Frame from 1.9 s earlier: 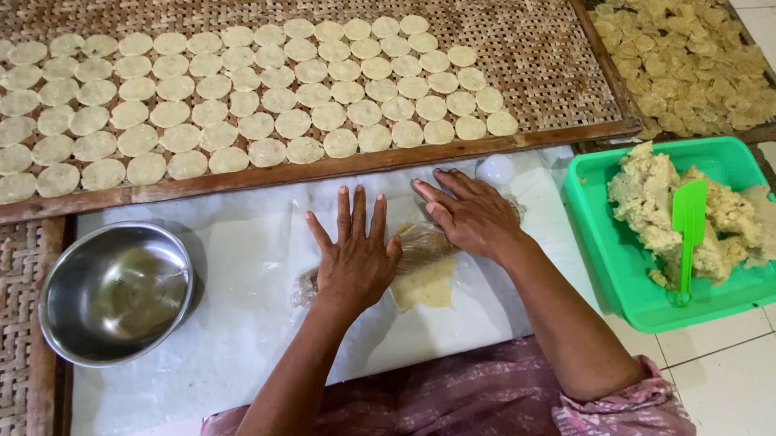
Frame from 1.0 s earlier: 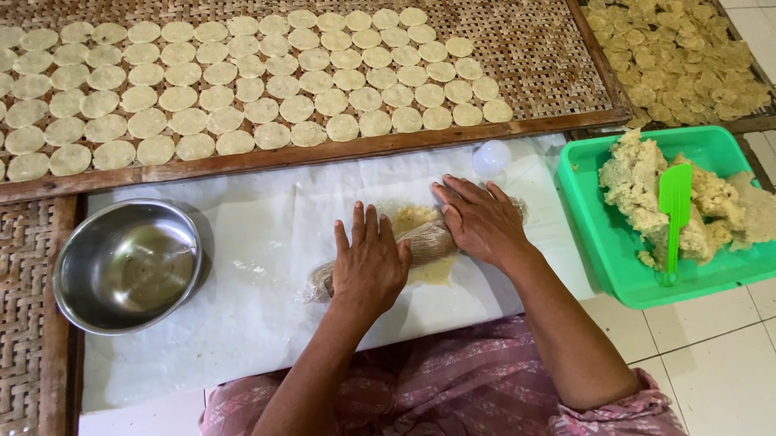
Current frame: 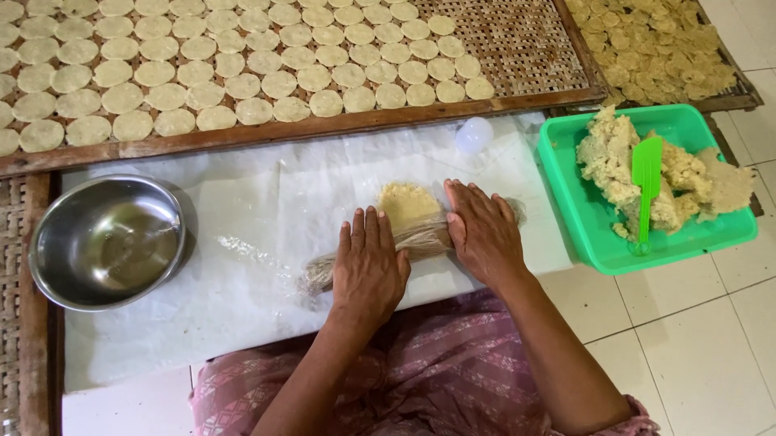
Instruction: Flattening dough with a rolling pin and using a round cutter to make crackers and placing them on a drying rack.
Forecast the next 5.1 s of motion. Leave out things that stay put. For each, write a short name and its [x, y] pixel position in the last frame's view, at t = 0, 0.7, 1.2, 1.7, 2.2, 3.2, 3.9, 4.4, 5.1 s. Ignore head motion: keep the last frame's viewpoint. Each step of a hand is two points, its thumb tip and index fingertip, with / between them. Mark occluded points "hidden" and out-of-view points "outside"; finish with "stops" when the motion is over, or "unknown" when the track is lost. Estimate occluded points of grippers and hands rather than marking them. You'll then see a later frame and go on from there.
plastic-wrapped wooden rolling pin: [413, 242] [414, 260] [399, 210] [393, 191] [390, 187] [398, 222] [395, 194] [391, 187] [393, 195]
left hand: [403, 251]/[379, 213] [411, 287]/[393, 237] [355, 223]/[378, 181] [395, 162]/[385, 106] [383, 162]/[365, 117] [390, 223]/[366, 220] [362, 195]/[377, 166] [398, 150]/[390, 95] [378, 172]/[377, 123]
right hand: [452, 215]/[452, 182] [454, 251]/[464, 208] [448, 234]/[450, 192] [437, 169]/[437, 137] [432, 163]/[429, 133] [445, 203]/[451, 168] [447, 221]/[449, 176] [423, 164]/[418, 138] [427, 164]/[416, 141]

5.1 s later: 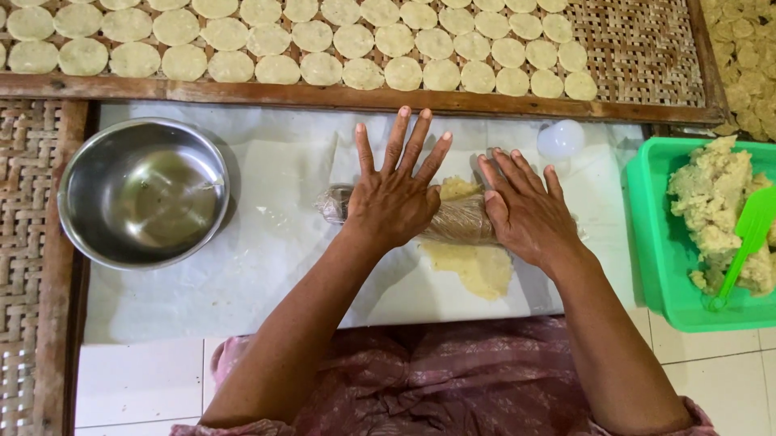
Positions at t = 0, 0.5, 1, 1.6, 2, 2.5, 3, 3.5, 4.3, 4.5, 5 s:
plastic-wrapped wooden rolling pin: [446, 218] [448, 229] [448, 241] [451, 267] [454, 297] [447, 280] [438, 201] [438, 232] [450, 238] [450, 249] [452, 271]
left hand: [436, 190]/[447, 134] [432, 211]/[419, 161] [431, 233]/[413, 189] [432, 269]/[413, 220] [426, 313]/[414, 256] [380, 302]/[417, 248] [391, 227]/[414, 175] [430, 213]/[417, 158] [441, 234]/[418, 188] [445, 248]/[421, 200] [445, 279]/[430, 231]
right hand: [493, 192]/[484, 159] [499, 208]/[490, 172] [499, 228]/[493, 191] [501, 264]/[499, 218] [498, 303]/[501, 253] [505, 301]/[490, 257] [489, 204]/[476, 170] [473, 173]/[463, 157] [488, 196]/[480, 162] [499, 214]/[491, 180] [511, 250]/[512, 209]

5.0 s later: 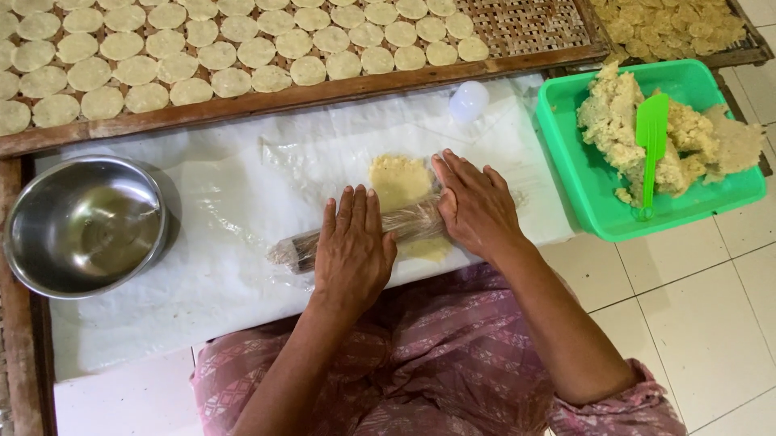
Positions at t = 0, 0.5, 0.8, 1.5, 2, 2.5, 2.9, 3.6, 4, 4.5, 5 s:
plastic-wrapped wooden rolling pin: [398, 226] [403, 240] [401, 228] [375, 181] [374, 192] [381, 196] [382, 209] [383, 233] [384, 257] [399, 236] [391, 198]
left hand: [391, 233]/[368, 194] [396, 265]/[382, 216] [354, 249]/[379, 193] [381, 147]/[367, 92] [367, 175]/[348, 134] [370, 192]/[344, 165] [370, 210]/[347, 178] [375, 249]/[354, 208] [343, 283]/[365, 227] [353, 254]/[378, 208] [380, 187]/[363, 133]
right hand: [447, 195]/[439, 158] [458, 226]/[460, 182] [451, 249]/[437, 203] [412, 161]/[413, 130] [414, 165]/[409, 137] [420, 175]/[410, 148] [426, 192]/[415, 158] [429, 225]/[418, 186] [442, 265]/[416, 221] [446, 248]/[432, 209] [427, 171]/[418, 137]

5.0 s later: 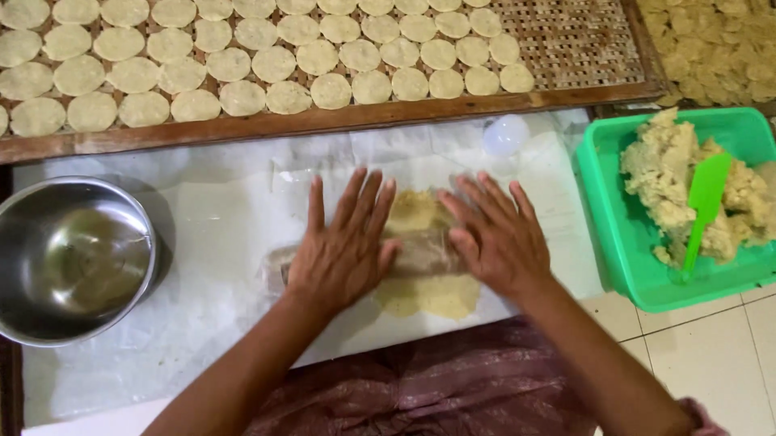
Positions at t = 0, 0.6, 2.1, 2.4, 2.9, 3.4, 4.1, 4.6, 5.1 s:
plastic-wrapped wooden rolling pin: [410, 256] [402, 228] [390, 204] [397, 220] [403, 234] [406, 260] [416, 284] [411, 297] [409, 273]
left hand: [399, 243]/[387, 182] [383, 197]/[370, 140] [395, 242]/[373, 179] [391, 205]/[373, 151] [396, 245]/[371, 200] [403, 284]/[385, 233] [390, 317]/[398, 272] [369, 315]/[379, 262] [402, 280]/[385, 211]
right hand: [452, 231]/[446, 191] [438, 180]/[429, 152] [469, 201]/[451, 163] [437, 170]/[429, 162] [457, 191]/[451, 169] [470, 240]/[474, 197] [472, 310]/[491, 261] [481, 322]/[478, 279] [473, 259]/[476, 218]

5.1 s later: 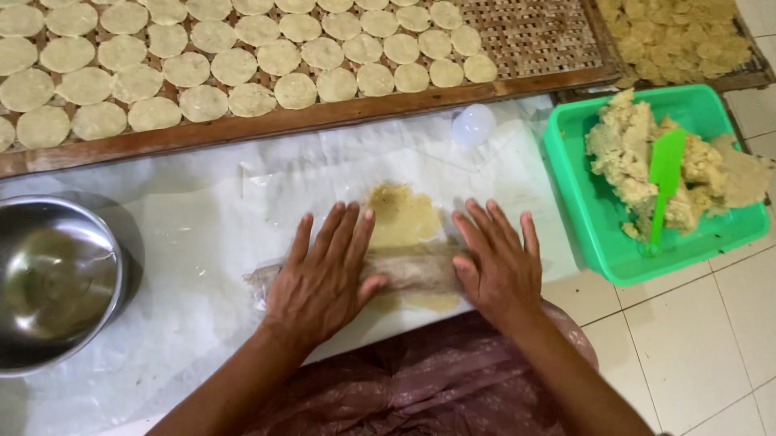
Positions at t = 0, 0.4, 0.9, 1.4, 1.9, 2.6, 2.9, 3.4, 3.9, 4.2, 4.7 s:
plastic-wrapped wooden rolling pin: [394, 274] [383, 213] [373, 208] [380, 241] [358, 209] [368, 207] [375, 211] [377, 229] [382, 243] [389, 258] [404, 222]
left hand: [387, 282]/[366, 212] [358, 186]/[348, 129] [329, 168]/[346, 131] [373, 281]/[346, 240] [356, 237]/[328, 182] [354, 196]/[339, 141] [364, 204]/[339, 154] [367, 229]/[343, 187] [374, 252]/[351, 207] [379, 278]/[361, 227] [343, 244]/[377, 183]
right hand: [458, 256]/[460, 213] [431, 152]/[430, 132] [411, 140]/[423, 139] [437, 250]/[420, 200] [408, 197]/[405, 156] [395, 146]/[387, 138] [406, 152]/[388, 126] [427, 177]/[408, 147] [440, 197]/[431, 166] [450, 229]/[455, 186] [471, 247]/[471, 190]

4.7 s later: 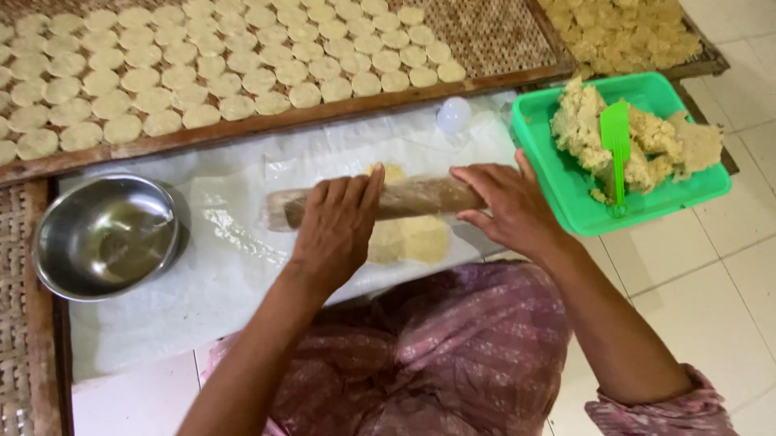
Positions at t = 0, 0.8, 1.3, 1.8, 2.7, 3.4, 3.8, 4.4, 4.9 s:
plastic-wrapped wooden rolling pin: [400, 200] [384, 209] [378, 199] [391, 223] [380, 262] [364, 229] [356, 187] [382, 253] [407, 211]
left hand: [351, 222]/[374, 168] [374, 200]/[359, 156] [358, 158]/[344, 110] [375, 251]/[356, 206] [337, 292]/[334, 241] [351, 239]/[323, 182] [319, 145]/[303, 91] [350, 281]/[331, 238] [359, 233]/[356, 185]
right hand: [460, 219]/[453, 170] [432, 176]/[425, 159] [423, 149]/[418, 145] [431, 239]/[429, 189] [430, 276]/[420, 233] [403, 211]/[398, 180] [383, 137]/[377, 114] [425, 261]/[421, 215] [459, 229]/[451, 183]

